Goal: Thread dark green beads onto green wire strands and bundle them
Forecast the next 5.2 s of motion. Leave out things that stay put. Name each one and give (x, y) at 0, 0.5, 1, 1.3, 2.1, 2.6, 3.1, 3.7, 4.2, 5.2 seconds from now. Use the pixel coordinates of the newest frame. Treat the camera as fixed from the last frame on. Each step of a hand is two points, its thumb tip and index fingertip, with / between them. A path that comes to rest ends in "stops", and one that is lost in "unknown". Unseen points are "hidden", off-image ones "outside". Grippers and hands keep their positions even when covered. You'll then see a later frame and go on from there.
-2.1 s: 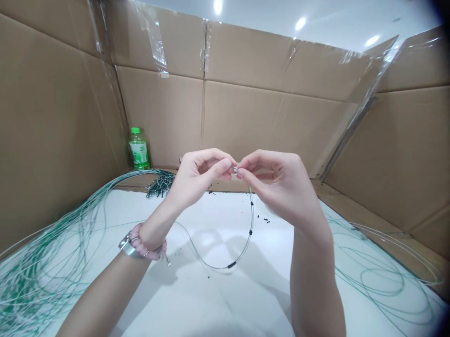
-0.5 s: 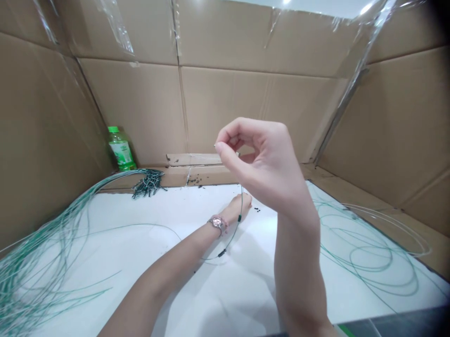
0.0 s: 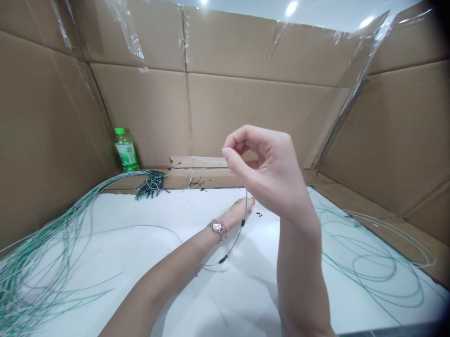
beaded green and white wire strands: (237, 239) (235, 243) (203, 265) (201, 268) (191, 272) (193, 265) (187, 265) (195, 246) (195, 251) (183, 255)
small dark green bead: hidden hidden (184, 152) (188, 164) (176, 168) (167, 164) (167, 164) (187, 155) (188, 160) (176, 150)
right hand: (227, 152)/(228, 163) (231, 147)/(229, 157) (200, 159)/(197, 165) (199, 167)/(193, 170) (192, 175)/(186, 180) (192, 174)/(188, 177) (190, 175)/(184, 176) (190, 161)/(187, 164) (198, 159)/(183, 167) (196, 156)/(185, 155)

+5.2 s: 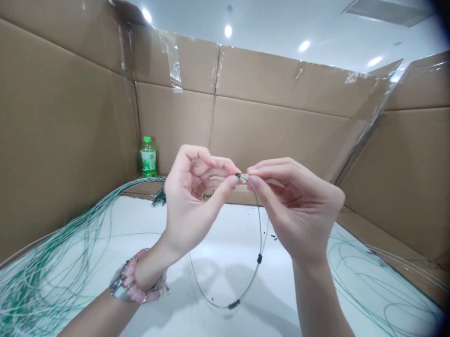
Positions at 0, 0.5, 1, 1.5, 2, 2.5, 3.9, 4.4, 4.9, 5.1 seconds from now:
beaded green and white wire strands: (253, 278) (254, 276) (256, 281) (249, 284) (250, 274) (256, 273) (270, 284) (295, 283) (300, 279) (289, 303)
small dark green bead: (238, 175) (241, 178) (241, 183) (239, 182) (242, 185) hidden hidden hidden hidden hidden
left hand: (240, 178)/(218, 169) (242, 184)/(225, 177) (237, 192)/(230, 183) (243, 184)/(222, 172) (242, 185)/(221, 179) (244, 187)/(223, 182) (259, 199)/(249, 199) (278, 225)/(276, 220) unknown
right hand: (251, 181)/(248, 181) (249, 187)/(246, 189) (252, 187)/(249, 194) (245, 186)/(246, 186) (249, 193)/(247, 184) (252, 214)/(247, 204) (261, 188)/(265, 197) (278, 188)/(287, 202) (290, 179)/(296, 189) (276, 189)/(279, 197)

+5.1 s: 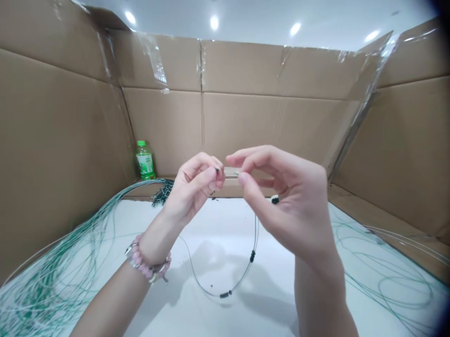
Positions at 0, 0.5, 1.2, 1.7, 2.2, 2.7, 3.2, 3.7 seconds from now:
beaded green and white wire strands: (245, 272) (237, 271) (234, 270) (233, 260) (231, 265) (230, 269) stops
small dark green bead: (217, 171) (221, 177) (223, 177) (222, 171) (224, 175) stops
left hand: (218, 169)/(216, 174) (220, 176)/(220, 178) (222, 177)/(220, 178) (220, 170)/(222, 172) (225, 174)/(225, 174) (227, 178)/(227, 178) stops
right hand: (242, 175)/(241, 182) (231, 184)/(224, 188) (230, 182)/(221, 189) (230, 177)/(222, 179) (232, 181)/(223, 186) (234, 181)/(227, 188) stops

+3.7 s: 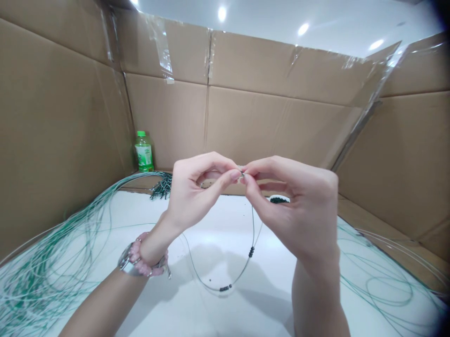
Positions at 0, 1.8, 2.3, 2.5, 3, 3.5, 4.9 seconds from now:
beaded green and white wire strands: (245, 268) (287, 255) (292, 247) (284, 252) (256, 273) (242, 275) (242, 272)
small dark green bead: (242, 173) (292, 193) (293, 195) (289, 197) (261, 209) hidden (254, 206)
small dark green bead: hidden hidden hidden hidden (225, 166) (232, 167) (238, 168)
right hand: (250, 180)/(243, 187) (282, 169)/(286, 173) (286, 168)/(287, 179) (280, 170)/(280, 179) (245, 177)/(247, 189) (240, 177)/(240, 182) (246, 174)/(240, 180)

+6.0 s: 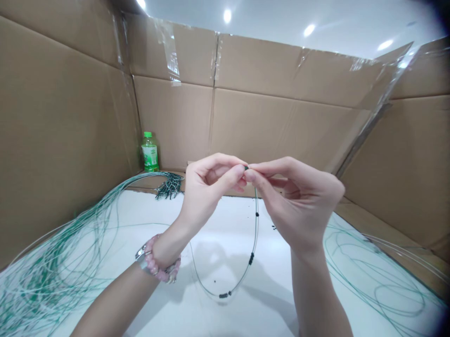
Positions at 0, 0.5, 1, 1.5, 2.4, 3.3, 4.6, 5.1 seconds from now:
beaded green and white wire strands: (245, 274) (246, 271) (247, 263) (247, 262) (248, 265) (246, 264) (293, 266) (301, 252)
small dark green bead: (257, 214) (257, 212) (255, 213) (256, 219) (261, 222) (254, 219) (303, 228) (309, 221)
small dark green bead: (246, 168) (246, 169) (241, 172) (239, 173) (244, 170) (242, 170) (303, 207) (310, 203)
left hand: (244, 168)/(246, 169) (246, 167)/(249, 170) (244, 173)/(243, 172) (241, 172)/(231, 167) (244, 172)/(228, 162) (244, 169)/(223, 164) unknown
right hand: (251, 176)/(248, 176) (249, 174)/(249, 175) (243, 179)/(244, 181) (243, 177)/(241, 177) (256, 178)/(249, 183) (245, 173)/(244, 165) (290, 172)/(287, 177) (301, 168)/(301, 177)

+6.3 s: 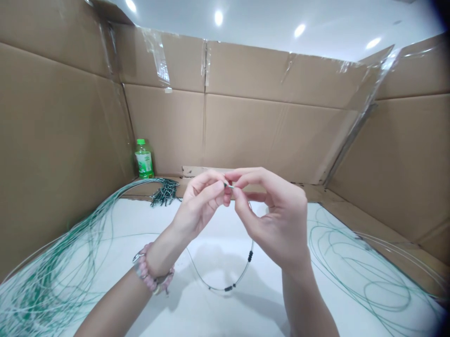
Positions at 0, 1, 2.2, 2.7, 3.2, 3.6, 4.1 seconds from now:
beaded green and white wire strands: (244, 271) (239, 268) (232, 269) (234, 267) (233, 269) (234, 268) (237, 271)
right hand: (234, 194)/(232, 193) (234, 190)/(228, 191) (237, 185)/(231, 195) stops

